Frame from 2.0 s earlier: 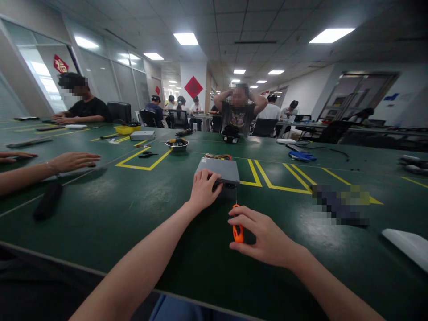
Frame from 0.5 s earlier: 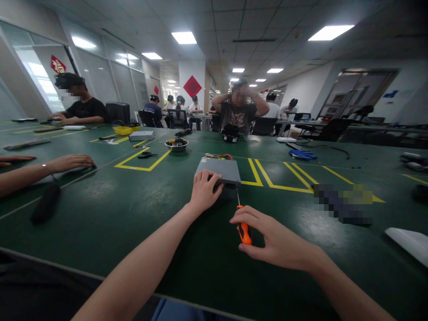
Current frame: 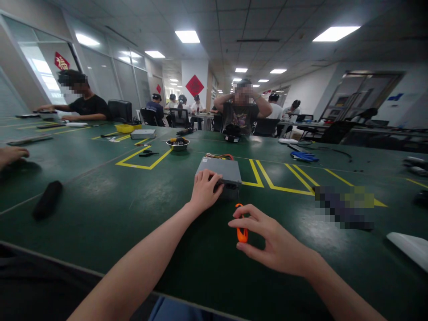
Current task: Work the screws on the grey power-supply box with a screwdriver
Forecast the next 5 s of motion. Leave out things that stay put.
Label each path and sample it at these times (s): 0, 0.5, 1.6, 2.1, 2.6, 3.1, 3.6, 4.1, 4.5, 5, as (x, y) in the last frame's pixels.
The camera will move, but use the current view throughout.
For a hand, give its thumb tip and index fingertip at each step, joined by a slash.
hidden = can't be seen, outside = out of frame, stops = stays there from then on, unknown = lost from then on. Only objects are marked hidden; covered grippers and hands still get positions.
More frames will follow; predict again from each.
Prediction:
orange and black screwdriver: (241, 218) (240, 216) (242, 219) (238, 219) (240, 217) (238, 216) (235, 219) (235, 221) (234, 220) (230, 219)
right hand: (240, 246)/(231, 228) (241, 242)/(231, 226) (237, 245)/(237, 228) (236, 246)/(234, 226) (237, 243)/(228, 223) (237, 241)/(229, 223) (233, 245)/(227, 228) stops

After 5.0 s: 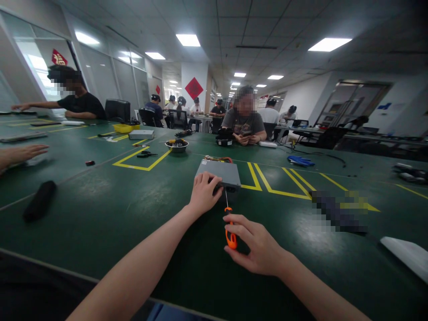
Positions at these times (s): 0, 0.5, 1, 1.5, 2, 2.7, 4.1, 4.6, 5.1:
orange and black screwdriver: (230, 223) (227, 222) (223, 223) stops
left hand: (221, 188)/(222, 181) (221, 188)/(221, 181) (220, 188)/(222, 180) (228, 199)/(230, 200) (219, 191)/(228, 179) (220, 190)/(226, 182) stops
right hand: (230, 248)/(224, 231) (227, 248)/(222, 231) (222, 249)/(213, 234) (222, 246)/(219, 227) (223, 243)/(219, 228) (219, 247)/(215, 232) (218, 247)/(218, 230) (219, 247)/(216, 227) (219, 247)/(213, 226)

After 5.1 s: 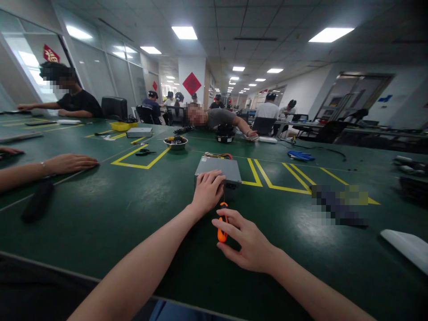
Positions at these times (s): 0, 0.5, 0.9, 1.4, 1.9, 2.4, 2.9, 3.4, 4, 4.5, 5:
orange and black screwdriver: (223, 218) (221, 218) (221, 219) (226, 218) (227, 218) (224, 218) (226, 218) (224, 218) (247, 217) (245, 216) (239, 217)
right hand: (222, 244)/(214, 223) (220, 243)/(213, 225) (220, 244)/(214, 225) (222, 241)/(219, 224) (220, 246)/(223, 227) (222, 245)/(220, 224) (222, 245)/(216, 223) (221, 243)/(218, 223) (243, 229)/(240, 221) (242, 234)/(238, 221) (238, 245)/(231, 224)

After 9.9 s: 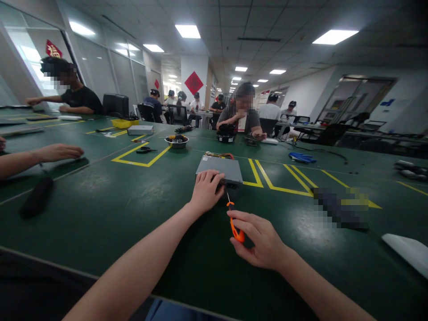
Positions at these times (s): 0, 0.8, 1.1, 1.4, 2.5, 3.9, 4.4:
orange and black screwdriver: (233, 218) (232, 218) (229, 218) (225, 219) stops
right hand: (235, 239)/(231, 227) (232, 241)/(229, 227) (227, 243)/(224, 227) (225, 245)/(216, 228) (223, 243)/(223, 231) (224, 248)/(220, 227) (224, 247)/(216, 229)

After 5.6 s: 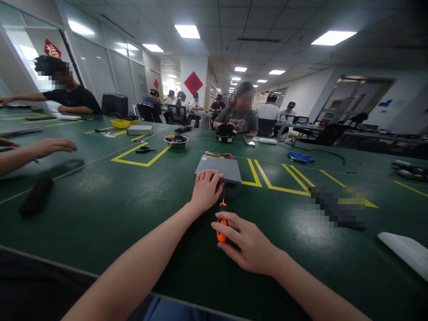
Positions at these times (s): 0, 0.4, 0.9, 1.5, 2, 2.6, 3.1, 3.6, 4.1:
orange and black screwdriver: (223, 218) (223, 218) (225, 217) (227, 219) (229, 217) (226, 219) (226, 218) (230, 217) (252, 217)
right hand: (222, 244)/(214, 228) (221, 245)/(216, 225) (225, 241)/(217, 224) (222, 242)/(225, 227) (222, 246)/(226, 223) (225, 246)/(219, 223) (224, 245)/(217, 224) (225, 243)/(222, 220) (249, 233)/(243, 220)

